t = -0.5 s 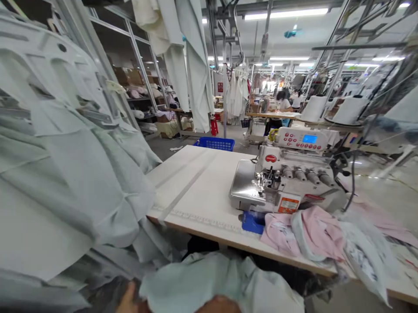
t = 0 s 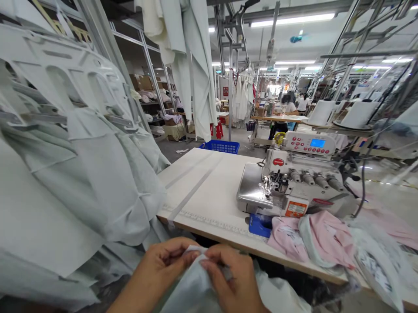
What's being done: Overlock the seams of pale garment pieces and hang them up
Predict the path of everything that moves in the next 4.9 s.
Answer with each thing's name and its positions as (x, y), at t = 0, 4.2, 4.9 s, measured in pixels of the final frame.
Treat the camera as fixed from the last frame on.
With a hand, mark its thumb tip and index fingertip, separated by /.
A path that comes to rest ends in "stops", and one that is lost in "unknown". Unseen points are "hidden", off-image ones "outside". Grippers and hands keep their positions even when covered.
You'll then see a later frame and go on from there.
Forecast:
pale mint garment: (195, 287) (239, 205) (256, 217)
left hand: (200, 251)/(201, 255) (233, 157)/(232, 152) (268, 197)/(269, 197)
right hand: (201, 268)/(195, 272) (265, 232)/(257, 242) (265, 216)/(272, 219)

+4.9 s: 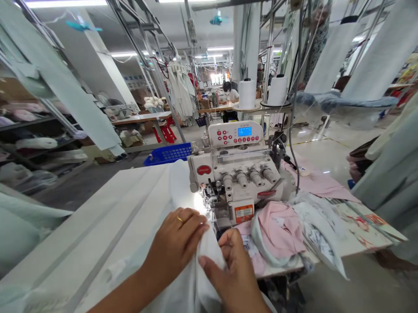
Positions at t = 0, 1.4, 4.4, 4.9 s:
pale mint garment: (186, 274) (182, 267) (127, 259) (121, 238)
left hand: (202, 228)/(206, 225) (203, 218)/(205, 223) outside/(199, 268) (177, 266)/(203, 250)
right hand: (203, 259)/(215, 256) (206, 269)/(210, 240) unknown

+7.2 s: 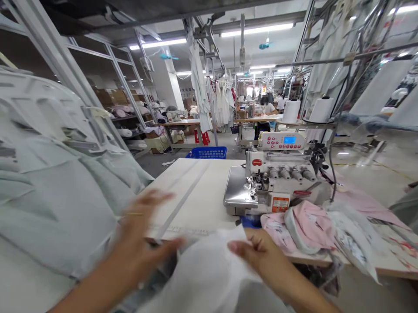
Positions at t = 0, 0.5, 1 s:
pale mint garment: (209, 278) (220, 272) (223, 272)
right hand: (234, 240)/(229, 250) (244, 251)/(243, 256) (238, 231)/(235, 240)

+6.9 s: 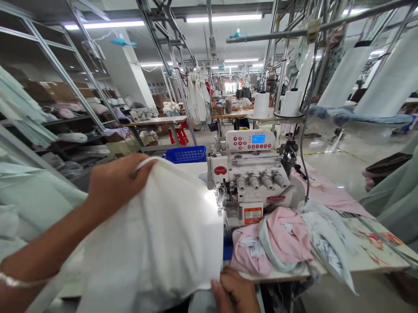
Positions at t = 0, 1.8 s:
pale mint garment: (160, 239) (170, 236)
left hand: (148, 164)/(146, 160) (215, 217)/(215, 218)
right hand: (214, 275)/(211, 298) (213, 257)/(213, 266)

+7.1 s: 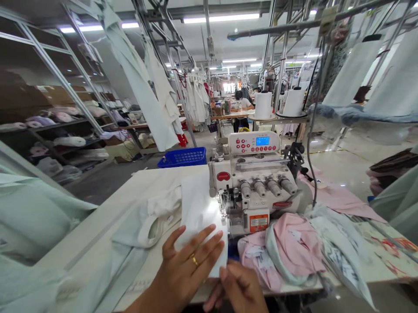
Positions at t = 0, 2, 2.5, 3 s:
pale mint garment: (163, 230) (148, 297) outside outside
left hand: (207, 262)/(228, 247) outside unknown

